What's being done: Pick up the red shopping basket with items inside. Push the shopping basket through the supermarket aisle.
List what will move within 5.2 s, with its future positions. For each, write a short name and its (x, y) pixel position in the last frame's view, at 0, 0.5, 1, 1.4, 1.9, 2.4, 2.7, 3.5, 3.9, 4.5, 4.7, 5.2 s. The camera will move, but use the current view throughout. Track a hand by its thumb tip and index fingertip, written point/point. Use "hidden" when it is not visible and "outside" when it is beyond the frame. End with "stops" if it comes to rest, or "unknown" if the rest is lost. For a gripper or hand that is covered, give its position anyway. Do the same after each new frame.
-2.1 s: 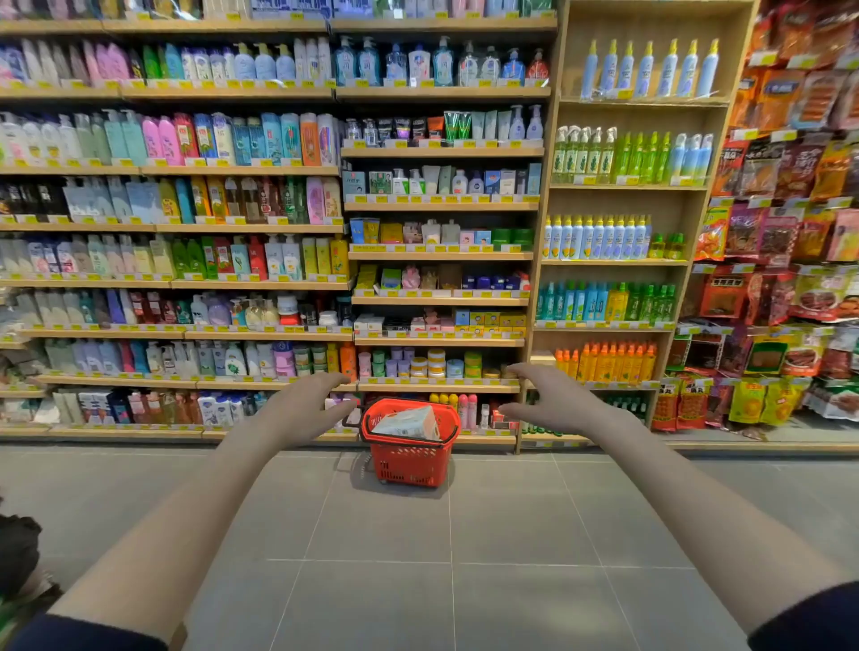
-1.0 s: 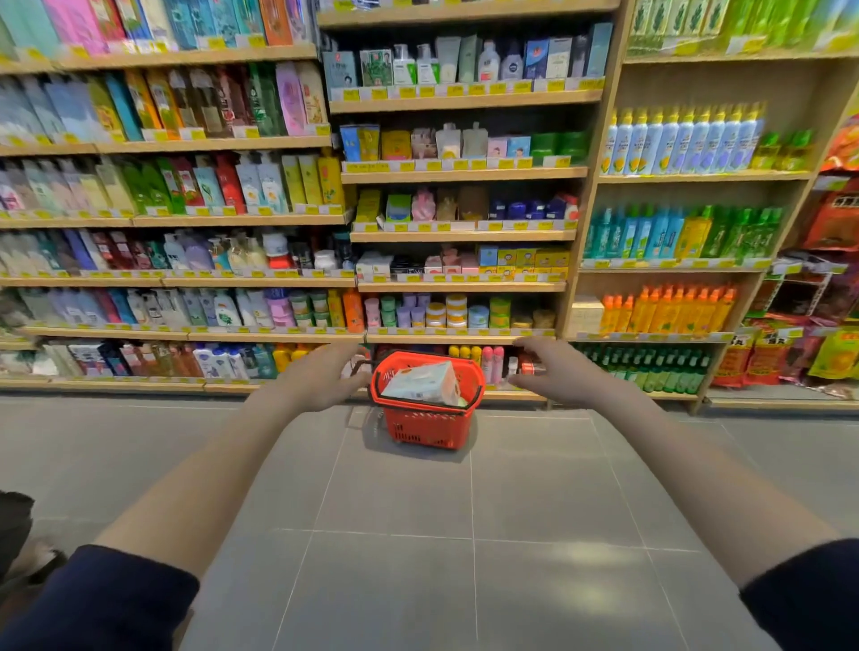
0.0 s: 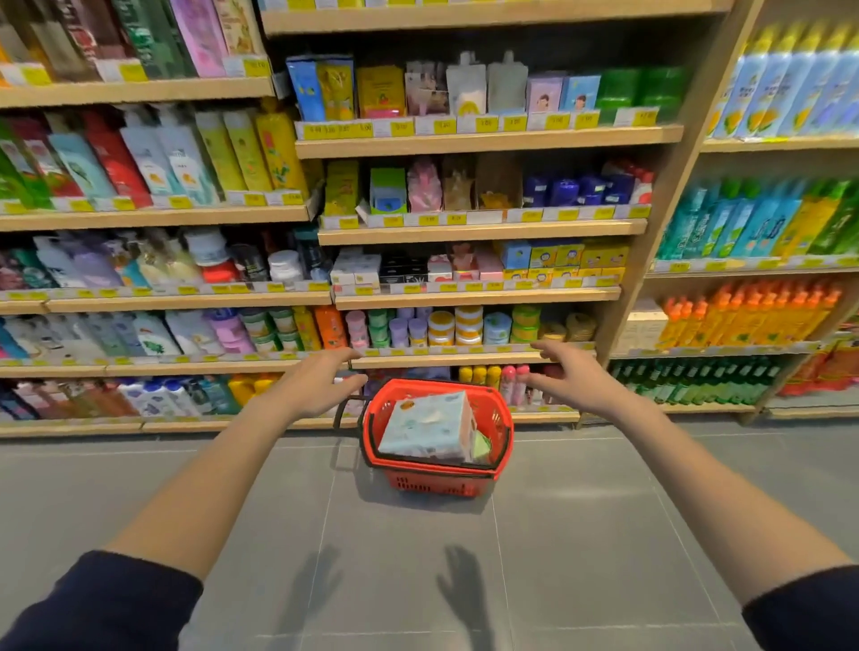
red shopping basket: (436, 438) (436, 438) (436, 438) (436, 438) (436, 444) (434, 447) (439, 448) (403, 344) (359, 297) (171, 321) (100, 334) outside
blue tissue pack: (428, 425) (428, 425) (428, 425) (428, 425) (429, 425) (429, 427) (428, 425) (396, 318) (344, 279) (138, 309) (60, 325) outside
light green tissue pack: (481, 446) (481, 446) (481, 446) (481, 446) (481, 441) (482, 441) (483, 440) (460, 323) (418, 274) (255, 278) (190, 285) (45, 273)
left hand: (367, 375)/(358, 352) (390, 337)/(386, 324) (399, 346)/(395, 347) (386, 394)/(381, 392) (383, 418)/(375, 399) (381, 416)/(373, 400) (379, 420)/(375, 400) (337, 313)/(324, 297) (265, 282)/(249, 258) outside outside outside
right hand: (516, 375)/(530, 340) (504, 345)/(512, 326) (502, 346)/(507, 337) (496, 398)/(502, 392) (495, 417)/(504, 407) (497, 423)/(499, 408) (499, 414)/(499, 398) (487, 292)/(484, 274) (446, 236)/(440, 216) (274, 230)/(264, 207) (208, 235)/(197, 213) (46, 229)/(26, 211)

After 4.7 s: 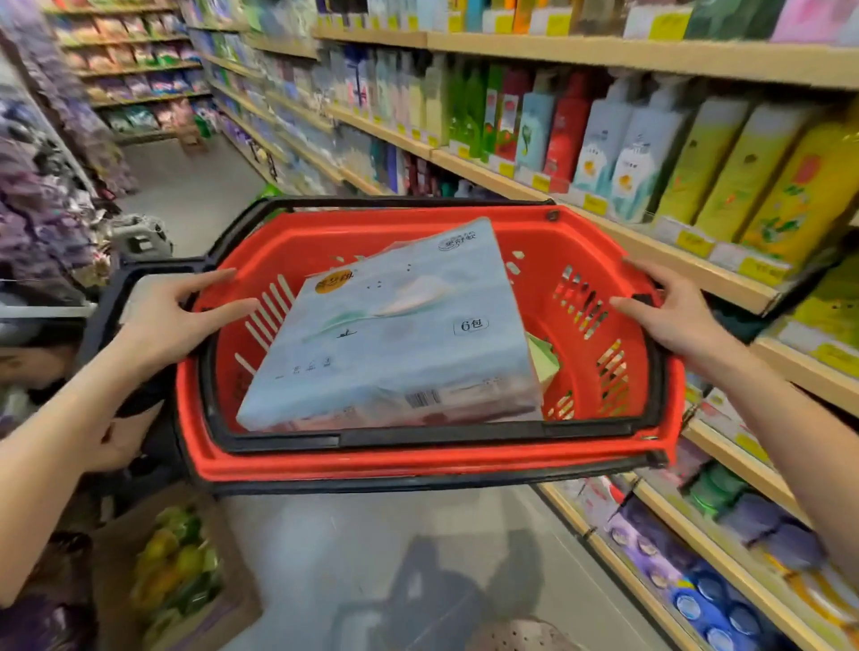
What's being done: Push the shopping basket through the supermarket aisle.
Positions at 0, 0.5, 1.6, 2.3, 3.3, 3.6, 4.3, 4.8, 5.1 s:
red shopping basket: (427, 346) (363, 246) (260, 163) (198, 134) (165, 114) (167, 115) (205, 115) (214, 131) (229, 150)
blue tissue pack: (399, 332) (338, 248) (247, 168) (187, 138) (160, 119) (165, 120) (209, 122) (218, 138) (233, 156)
light green tissue pack: (542, 360) (438, 236) (304, 161) (237, 132) (198, 121) (203, 130) (237, 144) (234, 168) (247, 185)
left hand: (258, 307)/(250, 273) (244, 233)/(221, 221) (191, 150)/(175, 143) (133, 121)/(121, 117) (118, 107)/(112, 104) (131, 104)/(130, 100) (194, 113)/(198, 108) (216, 129)/(222, 123) (231, 149)/(239, 147)
right hand: (613, 302)/(622, 262) (468, 195)/(466, 171) (321, 140)/(320, 128) (250, 114)/(251, 104) (199, 98)/(211, 99) (213, 115)/(221, 109) (234, 123)/(246, 118) (227, 144)/(239, 142) (240, 160)/(248, 155)

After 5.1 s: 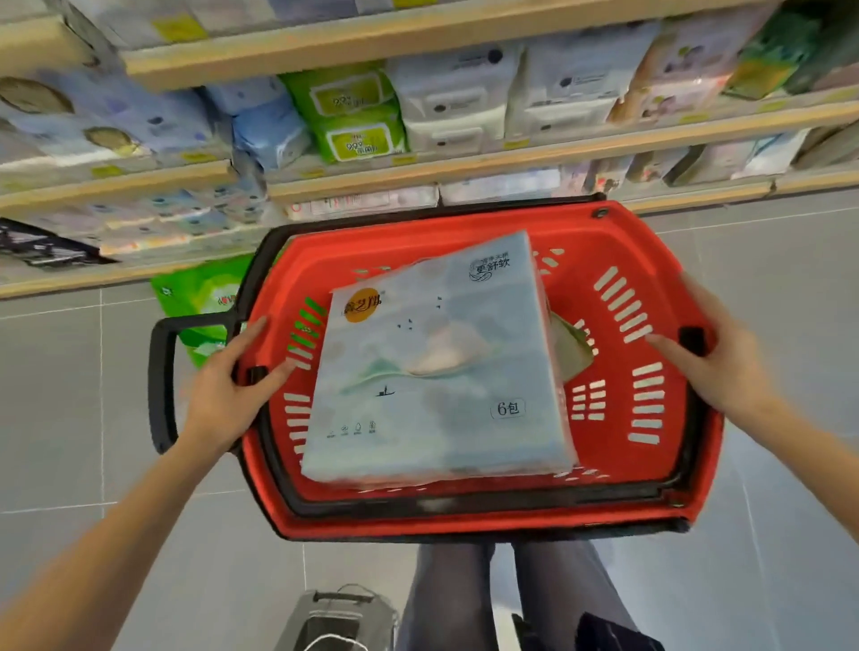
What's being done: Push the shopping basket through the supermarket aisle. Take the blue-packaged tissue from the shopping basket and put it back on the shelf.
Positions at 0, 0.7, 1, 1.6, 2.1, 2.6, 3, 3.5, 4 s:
red shopping basket: (476, 372) (469, 281) (472, 268) (472, 276) (472, 276) (472, 276) (472, 276) (472, 276) hidden
blue tissue pack: (436, 362) (450, 285) (456, 273) (455, 271) (457, 274) (454, 270) (442, 209) hidden hidden
light green tissue pack: (569, 349) (532, 275) (535, 266) (533, 266) (533, 266) (533, 266) (533, 266) (533, 266) hidden
left hand: (295, 366)/(273, 315) (375, 288)/(354, 262) (379, 278)/(364, 248) (411, 281)/(392, 256) (432, 291)/(403, 260) (428, 287)/(398, 251) (405, 242)/(358, 175) unknown
right hand: (647, 331)/(680, 267) (563, 264)/(578, 229) (565, 253)/(581, 219) (532, 249)/(544, 225) (480, 280)/(493, 237) (485, 278)/(498, 230) (487, 233)/(514, 156) unknown

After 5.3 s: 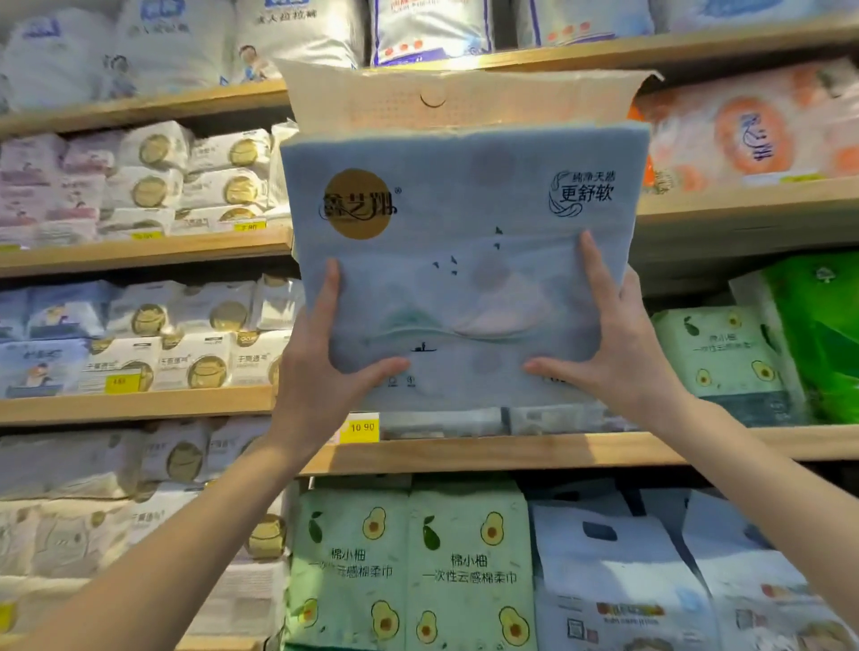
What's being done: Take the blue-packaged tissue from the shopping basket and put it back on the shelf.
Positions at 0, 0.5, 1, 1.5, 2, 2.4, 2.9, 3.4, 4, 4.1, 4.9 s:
blue tissue pack: (463, 262) (433, 288) (441, 324) (444, 352) (438, 360) (433, 364) stops
left hand: (407, 361)/(328, 257) (394, 363)/(331, 287) (409, 376)/(354, 300) (412, 391)/(367, 316) (406, 393)/(366, 325) (395, 396)/(365, 329) (393, 395)/(365, 333) (389, 394)/(361, 329) (382, 389)/(361, 334) (382, 391)/(361, 338) outside/(401, 512)
right hand: (524, 362)/(583, 229) (482, 363)/(527, 263) (484, 382)/(521, 289) (484, 391)/(505, 307) (479, 393)/(494, 318) (479, 397)/(488, 326) (485, 400)/(484, 327) (483, 400)/(486, 323) (487, 390)/(498, 331) (492, 391)/(501, 331) outside/(699, 525)

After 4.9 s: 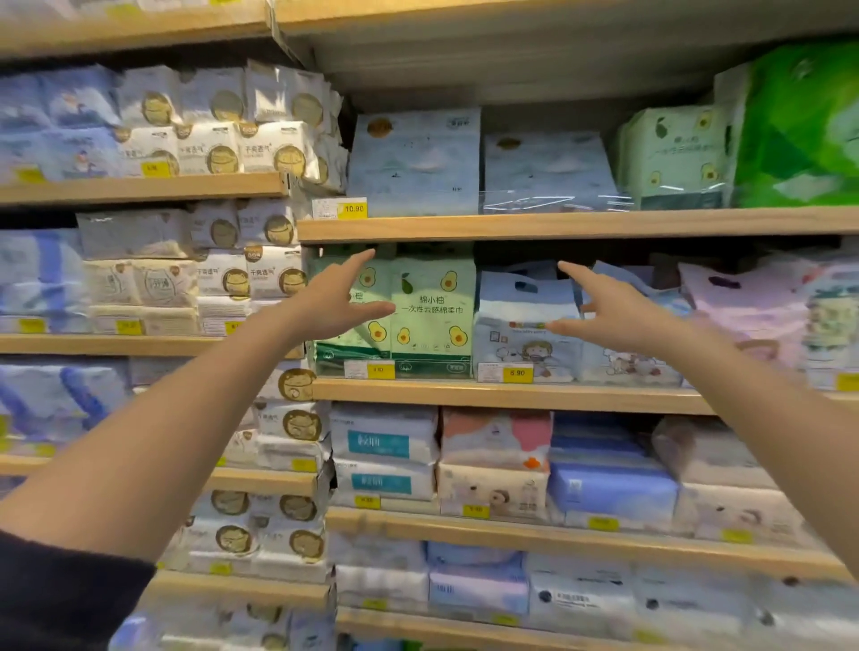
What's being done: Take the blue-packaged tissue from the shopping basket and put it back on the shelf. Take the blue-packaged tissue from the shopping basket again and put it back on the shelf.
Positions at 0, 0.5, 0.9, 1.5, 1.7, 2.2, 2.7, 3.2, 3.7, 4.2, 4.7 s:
blue tissue pack: hidden hidden outside outside outside outside outside outside outside (621, 593) (621, 343)
left hand: (397, 305)/(374, 245) (387, 451)/(374, 380) (399, 642)/(390, 553) outside outside outside outside outside outside (594, 638)/(540, 524) (568, 400)/(535, 295)
right hand: (546, 325)/(558, 257) (559, 476)/(580, 393) outside/(603, 590) outside outside outside outside outside outside outside/(697, 562) (685, 413)/(729, 305)

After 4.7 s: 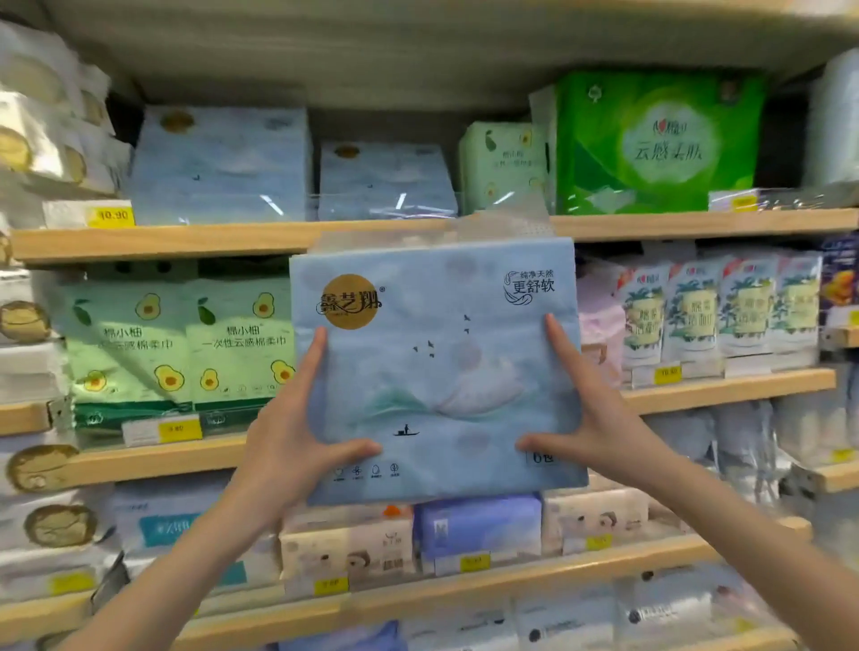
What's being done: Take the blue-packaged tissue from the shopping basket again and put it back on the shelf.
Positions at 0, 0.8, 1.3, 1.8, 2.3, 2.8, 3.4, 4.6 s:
blue tissue pack: (438, 370) (388, 62) (399, 90) (393, 145) (389, 158) (390, 162) (387, 160) hidden
left hand: (385, 450)/(329, 319) (337, 153)/(248, 1) (362, 156)/(302, 40) (355, 186)/(311, 96) (350, 196)/(311, 114) (349, 200)/(313, 118) (330, 183)/(298, 120) outside
right hand: (515, 446)/(544, 316) (449, 166)/(505, 18) (446, 163)/(489, 50) (440, 187)/(459, 98) (436, 194)/(448, 112) (435, 197)/(446, 118) (448, 188)/(460, 132) outside

